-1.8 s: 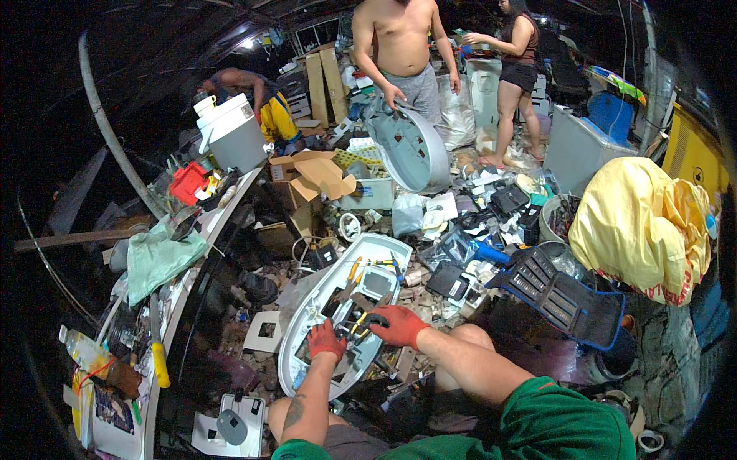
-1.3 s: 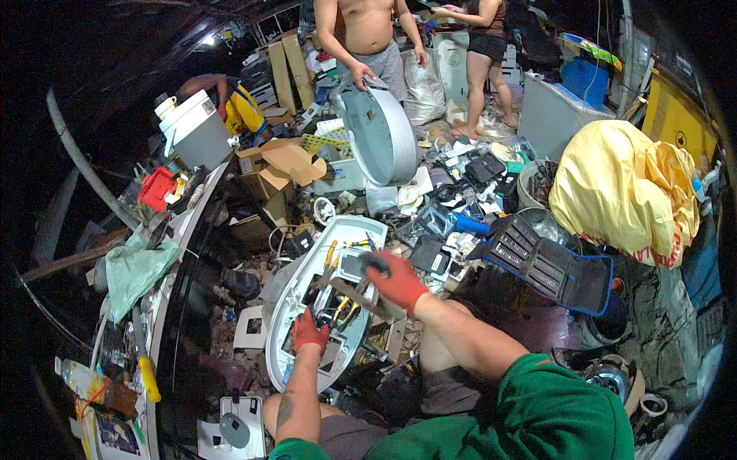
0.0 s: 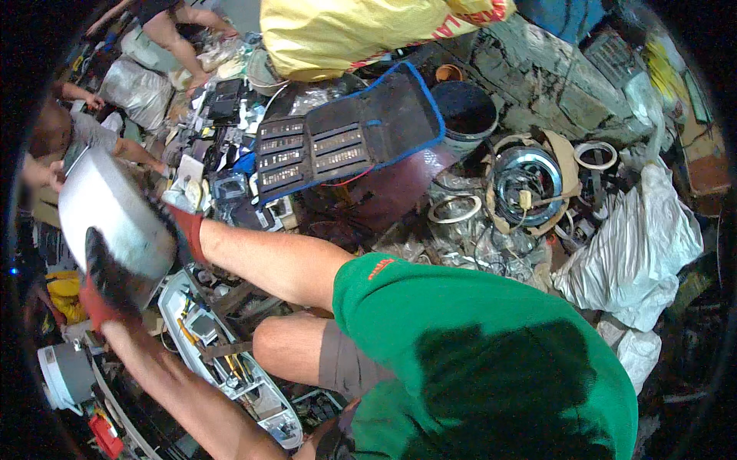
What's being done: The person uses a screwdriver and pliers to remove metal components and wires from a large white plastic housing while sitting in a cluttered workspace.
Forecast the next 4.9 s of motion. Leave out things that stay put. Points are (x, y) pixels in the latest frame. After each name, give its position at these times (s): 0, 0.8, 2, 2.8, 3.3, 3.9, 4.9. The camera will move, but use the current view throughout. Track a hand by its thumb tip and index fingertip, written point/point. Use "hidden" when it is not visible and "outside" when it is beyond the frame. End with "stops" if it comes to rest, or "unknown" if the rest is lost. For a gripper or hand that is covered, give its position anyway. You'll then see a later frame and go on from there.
large grey oval plastic cover: (115, 219) (170, 345) (521, 175) (511, 94) (502, 112) stops
left hand: (97, 244)/(110, 257) outside (578, 314)/(577, 275) (416, 177)/(390, 140) (197, 430)/(187, 421) (252, 378)/(233, 379) (251, 375)/(239, 378)
right hand: (146, 196)/(124, 228) (236, 250)/(205, 306) (477, 180)/(455, 176) (479, 104)/(466, 100) (419, 135)/(414, 108) (241, 386)/(230, 374) (247, 391)/(240, 380)

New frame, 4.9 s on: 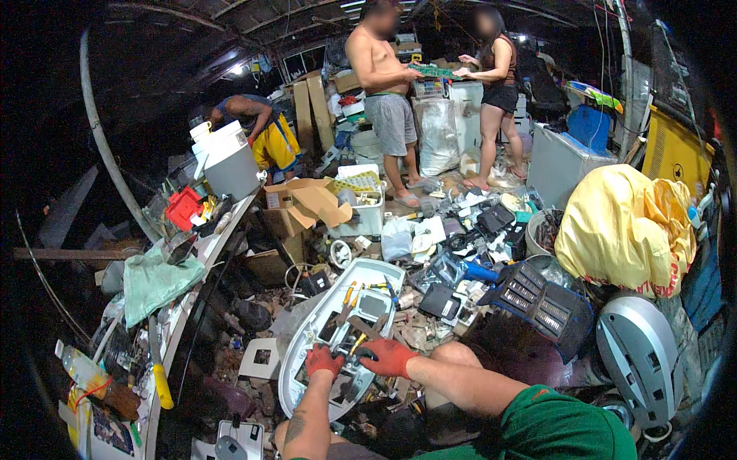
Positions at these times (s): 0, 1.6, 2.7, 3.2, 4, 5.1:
left hand: (341, 361)/(328, 351) (344, 362)/(326, 348) (341, 359)/(325, 353) (341, 355)/(326, 348) (321, 344)/(320, 334) (346, 351)/(342, 341)
right hand: (362, 362)/(362, 353) (368, 359)/(367, 350) (367, 358)/(367, 349) (370, 354)/(368, 341) (365, 351)/(360, 323) (359, 342)/(355, 334)

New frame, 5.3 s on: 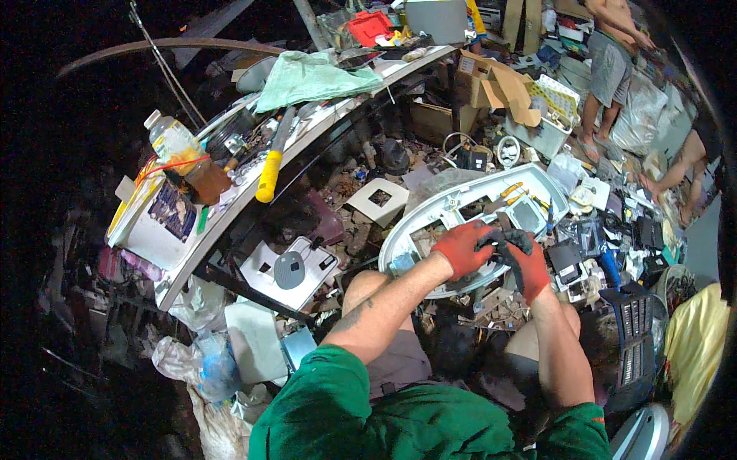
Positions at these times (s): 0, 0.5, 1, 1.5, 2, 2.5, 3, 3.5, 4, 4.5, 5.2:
left hand: (489, 250)/(491, 232) (241, 143)/(240, 129) (401, 212)/(404, 188) (463, 245)/(455, 228) (465, 249)/(456, 235) (457, 247)/(455, 231) (462, 251)/(458, 237) (460, 247)/(456, 233) (456, 248)/(448, 239) (463, 254)/(457, 244) (457, 251)/(452, 241)
right hand: (507, 244)/(504, 234) (520, 250)/(515, 245) (519, 255)/(517, 245) (519, 251)/(518, 244) (513, 253)/(519, 240) (521, 253)/(530, 238) (507, 262)/(519, 245) (513, 256)/(522, 242) (445, 293)/(436, 290) (458, 277)/(450, 267) (456, 282)/(449, 275)

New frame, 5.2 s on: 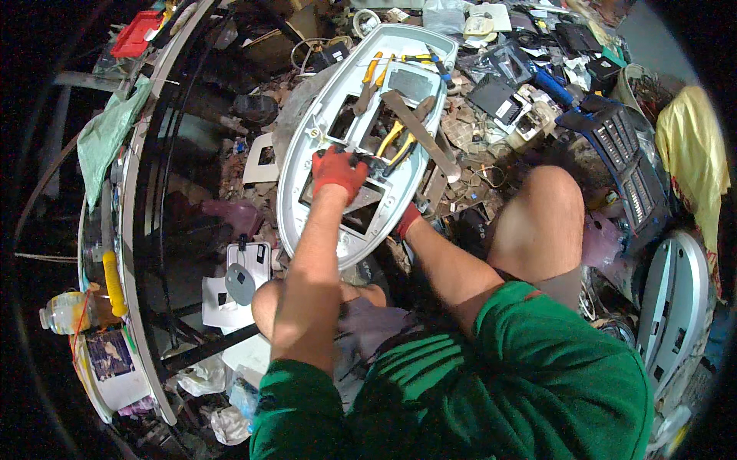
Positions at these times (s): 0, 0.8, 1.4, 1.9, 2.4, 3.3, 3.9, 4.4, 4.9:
small black part with curved cable: hidden hidden hidden hidden hidden hidden hidden (443, 288) (423, 301)
left hand: (354, 167)/(344, 159) (357, 301)/(354, 282) (344, 331)/(344, 313) (364, 293)/(362, 279) (380, 305)/(377, 286) (378, 321)/(379, 298) (386, 302)/(382, 283) (421, 309)/(414, 285) (392, 298)/(381, 276)
right hand: (382, 192)/(371, 190) (410, 183)/(411, 188) (390, 187)/(377, 183) (402, 202)/(399, 201) (424, 236)/(426, 231) (389, 226)/(394, 221) (408, 241)/(409, 243) (443, 283)/(429, 284) (443, 324)/(426, 297)

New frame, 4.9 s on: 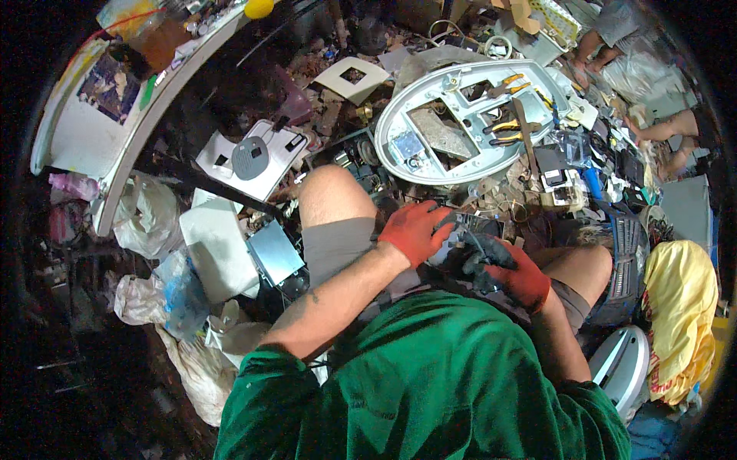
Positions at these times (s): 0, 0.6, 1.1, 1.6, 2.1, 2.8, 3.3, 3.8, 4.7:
small black part with curved cable: (474, 245) (484, 221) (503, 207) (530, 208) (525, 211) (490, 238) (460, 222) (469, 243) (492, 242)
left hand: (448, 230)/(445, 208) (429, 227)/(427, 210) (460, 233)/(463, 205) (415, 240)/(434, 214) (325, 229)/(324, 225) (351, 270)/(349, 265) (224, 256)/(228, 250) (329, 174)/(337, 167) (365, 146)/(378, 150)
right hand: (486, 270)/(478, 243) (502, 236)/(504, 218) (538, 225)/(538, 206) (561, 202)/(549, 197) (542, 200)/(531, 201) (502, 239)/(492, 232) (467, 240)/(457, 226) (472, 255)/(475, 236) (501, 252)/(505, 237)

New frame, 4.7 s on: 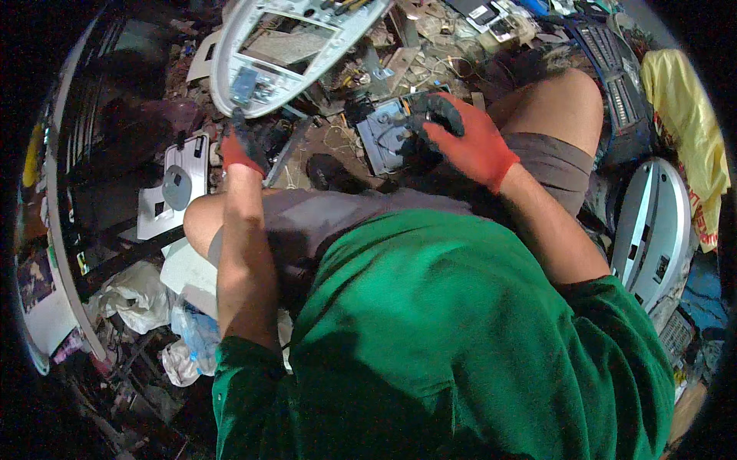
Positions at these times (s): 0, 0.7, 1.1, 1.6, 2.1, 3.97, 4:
small black part with curved cable: (412, 120) (444, 98) (485, 73) (446, 77) (431, 75) (473, 78) (472, 78)
left hand: (236, 109)/(255, 101) (245, 122)/(256, 114) (338, 157)/(335, 140) (375, 156)/(372, 150) (377, 153)/(375, 155) unknown
right hand: (428, 127)/(429, 104) (456, 105)/(460, 74) (496, 83)/(495, 52) (467, 85)/(458, 55) (465, 68)/(466, 66) (497, 82)/(496, 58) (488, 80)/(487, 56)

